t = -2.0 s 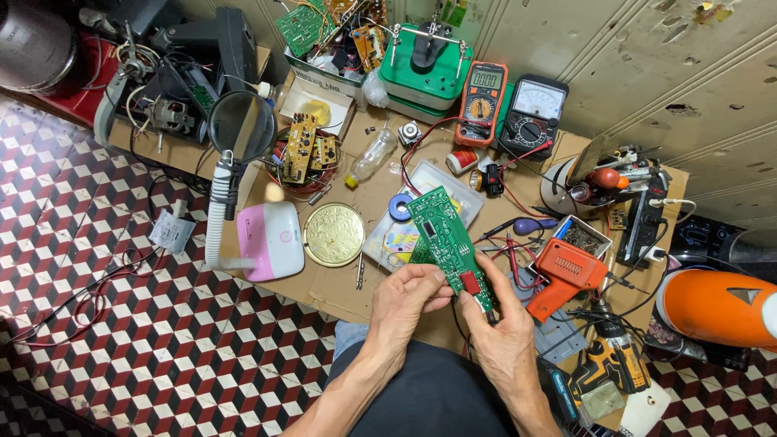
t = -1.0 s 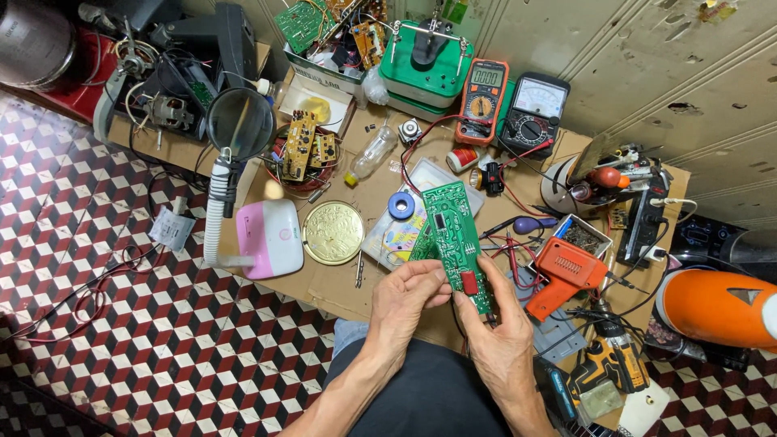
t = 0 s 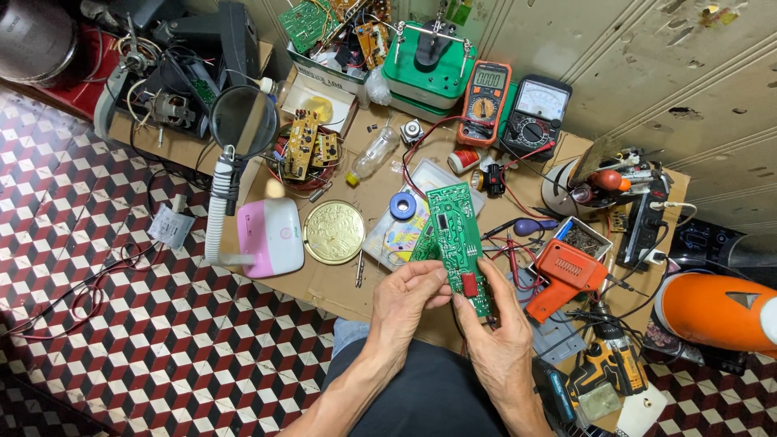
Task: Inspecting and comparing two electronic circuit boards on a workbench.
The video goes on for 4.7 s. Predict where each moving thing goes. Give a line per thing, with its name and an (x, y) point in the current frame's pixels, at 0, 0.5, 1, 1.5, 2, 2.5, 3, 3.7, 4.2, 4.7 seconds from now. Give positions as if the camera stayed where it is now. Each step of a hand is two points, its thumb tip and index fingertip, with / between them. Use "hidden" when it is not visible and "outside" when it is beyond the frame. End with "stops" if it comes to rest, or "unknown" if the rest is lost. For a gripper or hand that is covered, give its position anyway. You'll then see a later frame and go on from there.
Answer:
green and tan circuit board with red capacitor: (460, 250) (460, 250) (461, 249) (528, 290) (530, 333) (520, 353) (459, 312) (415, 259) (416, 256) (413, 252)
green and tan circuit board: (426, 245) (426, 245) (426, 245) (426, 245) (426, 236) (400, 224) (290, 195) (230, 193) (246, 193) (261, 195)
left hand: (440, 273)/(442, 266) (440, 272)/(442, 266) (441, 272)/(443, 266) (413, 315)/(422, 311) (422, 263)/(407, 231) (416, 236)/(425, 230) (371, 242)/(400, 214) (345, 248)/(363, 235) (348, 241)/(363, 238) (348, 240)/(367, 239)
right hand: (457, 300)/(484, 259) (458, 299)/(484, 259) (459, 298)/(486, 258) (539, 312)/(526, 294) (541, 359)/(530, 334) (513, 387)/(510, 348) (428, 340)/(464, 314) (374, 292)/(429, 266) (372, 289)/(425, 264) (371, 282)/(425, 257)

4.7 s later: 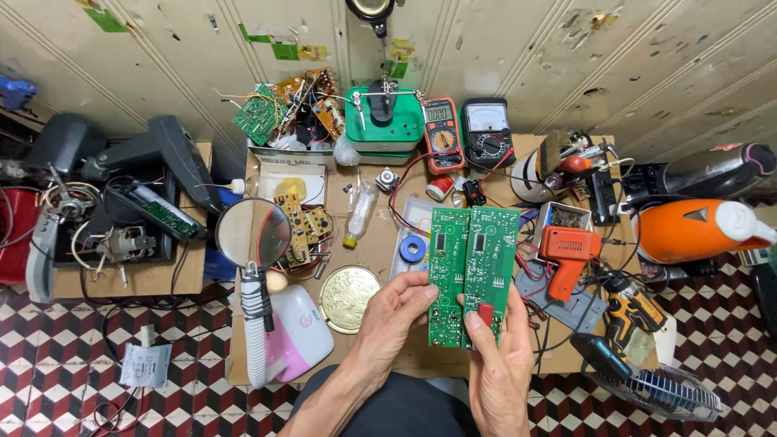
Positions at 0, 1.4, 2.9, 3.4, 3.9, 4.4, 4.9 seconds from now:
green and tan circuit board with red capacitor: (490, 277) (487, 279) (490, 280) (490, 274) (506, 272) (500, 278) (490, 283)
green and tan circuit board: (449, 277) (449, 281) (452, 283) (457, 286) (470, 293) (464, 299) (460, 303)
left hand: (434, 288)/(442, 281) (433, 294)/(441, 285) (436, 300)/(437, 288) (467, 314)/(458, 286) (486, 331)/(471, 296) (465, 315)/(464, 299) (460, 315)/(463, 301)
right hand: (471, 317)/(498, 276) (476, 315)/(496, 276) (480, 312)/(494, 278) (478, 313)/(488, 277) (489, 325)/(493, 283) (487, 329)/(487, 288) (484, 327)/(484, 288)

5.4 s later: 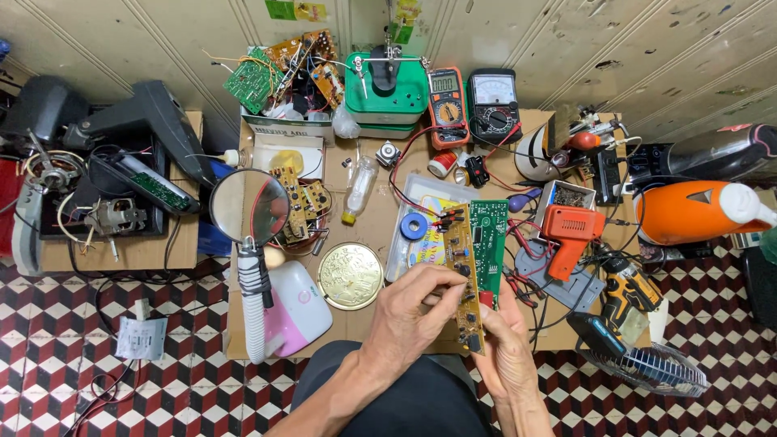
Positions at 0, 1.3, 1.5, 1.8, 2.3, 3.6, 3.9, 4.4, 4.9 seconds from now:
green and tan circuit board with red capacitor: (489, 261) (491, 270) (493, 269) (497, 267) (497, 266) (453, 289) (439, 288) stops
green and tan circuit board: (464, 278) (465, 276) (464, 275) (462, 272) (463, 272) (401, 317) stops
left hand: (459, 291)/(458, 278) (447, 287)/(449, 274) (444, 285)/(445, 273) (439, 281)/(442, 271) (434, 281)/(436, 270) (411, 260)/(420, 257) (416, 259)/(422, 258) (421, 263)/(425, 261) (422, 265)/(425, 264)
right hand: (479, 306)/(481, 266) (477, 307)/(500, 272) (479, 308)/(507, 271) (483, 307)/(506, 272) (493, 302)/(494, 272) (474, 294)/(452, 284) (473, 295)/(436, 286) stops

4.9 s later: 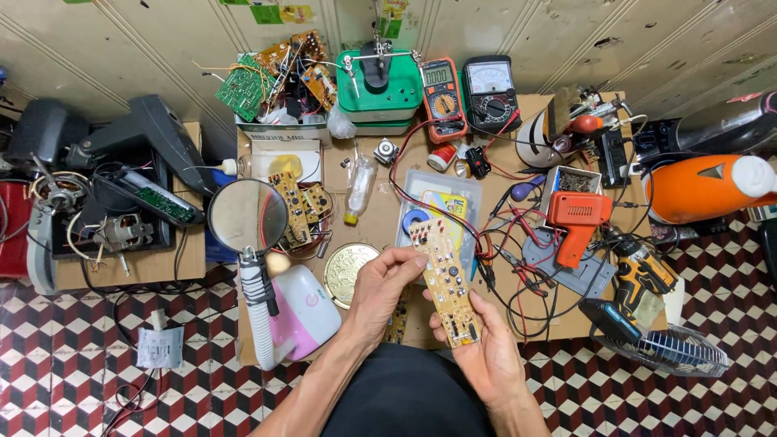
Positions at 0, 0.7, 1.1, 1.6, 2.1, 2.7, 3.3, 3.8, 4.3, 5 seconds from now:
green and tan circuit board with red capacitor: (446, 283) (448, 279) (450, 279) (451, 280) (452, 278) (452, 278) (477, 280) (486, 294) (499, 310) (485, 295)
green and tan circuit board: (396, 320) (396, 320) (396, 320) (396, 320) (396, 320) (396, 320) (396, 320) (404, 298) (411, 296) (425, 277)
left hand: (421, 262)/(424, 260) (422, 264)/(426, 262) (422, 266)/(428, 263) (423, 267)/(428, 266) (420, 266)/(425, 263) (416, 264)/(423, 261) (376, 266)/(378, 267) (395, 311)/(395, 313) (408, 301)/(409, 302) (412, 274)/(415, 272)
right hand: (475, 292)/(442, 283) (472, 291)/(449, 286) (476, 294)/(454, 278) (477, 295)/(453, 280) (490, 293)/(455, 280) (491, 291)/(455, 280) (499, 290)/(479, 285) (509, 302)/(491, 296) (522, 320)/(502, 315) (508, 304)/(489, 297)

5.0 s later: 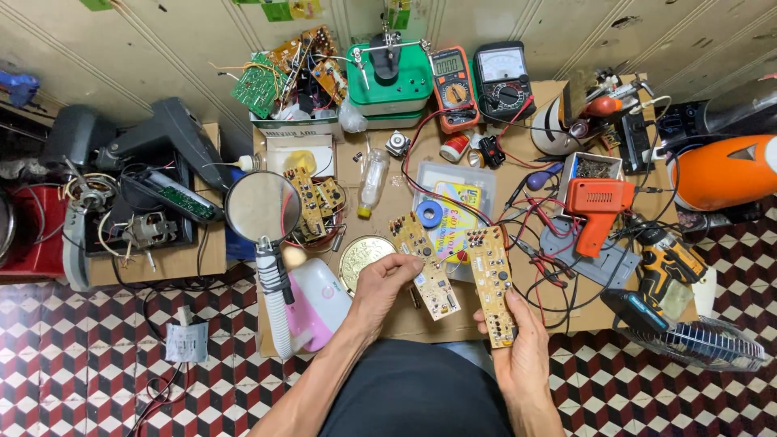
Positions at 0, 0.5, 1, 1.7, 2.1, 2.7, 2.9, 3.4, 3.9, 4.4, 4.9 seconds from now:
green and tan circuit board with red capacitor: (492, 286) (491, 279) (493, 270) (500, 270) (520, 265) (538, 241) (538, 240) (529, 236) (521, 249) stops
green and tan circuit board: (424, 266) (425, 257) (425, 257) (430, 248) (437, 242) (425, 232) stops
left hand: (417, 266)/(421, 264) (421, 267)/(424, 264) (421, 265)/(423, 264) (428, 252)/(427, 255) (434, 251)/(431, 248) (462, 219)/(461, 223) (464, 217)/(463, 220) (502, 246)/(501, 245) (516, 269)/(516, 256) (502, 267)/(509, 264) (494, 267)/(508, 263)
right hand: (515, 295)/(496, 288) (513, 287)/(494, 281) (521, 284)/(494, 271) (529, 283)/(502, 275) (547, 277)/(521, 269) (563, 253)/(541, 245) (565, 251)/(542, 243) (551, 255)/(532, 239) (537, 276)/(527, 256) (521, 285)/(530, 260) (510, 287)/(546, 256)

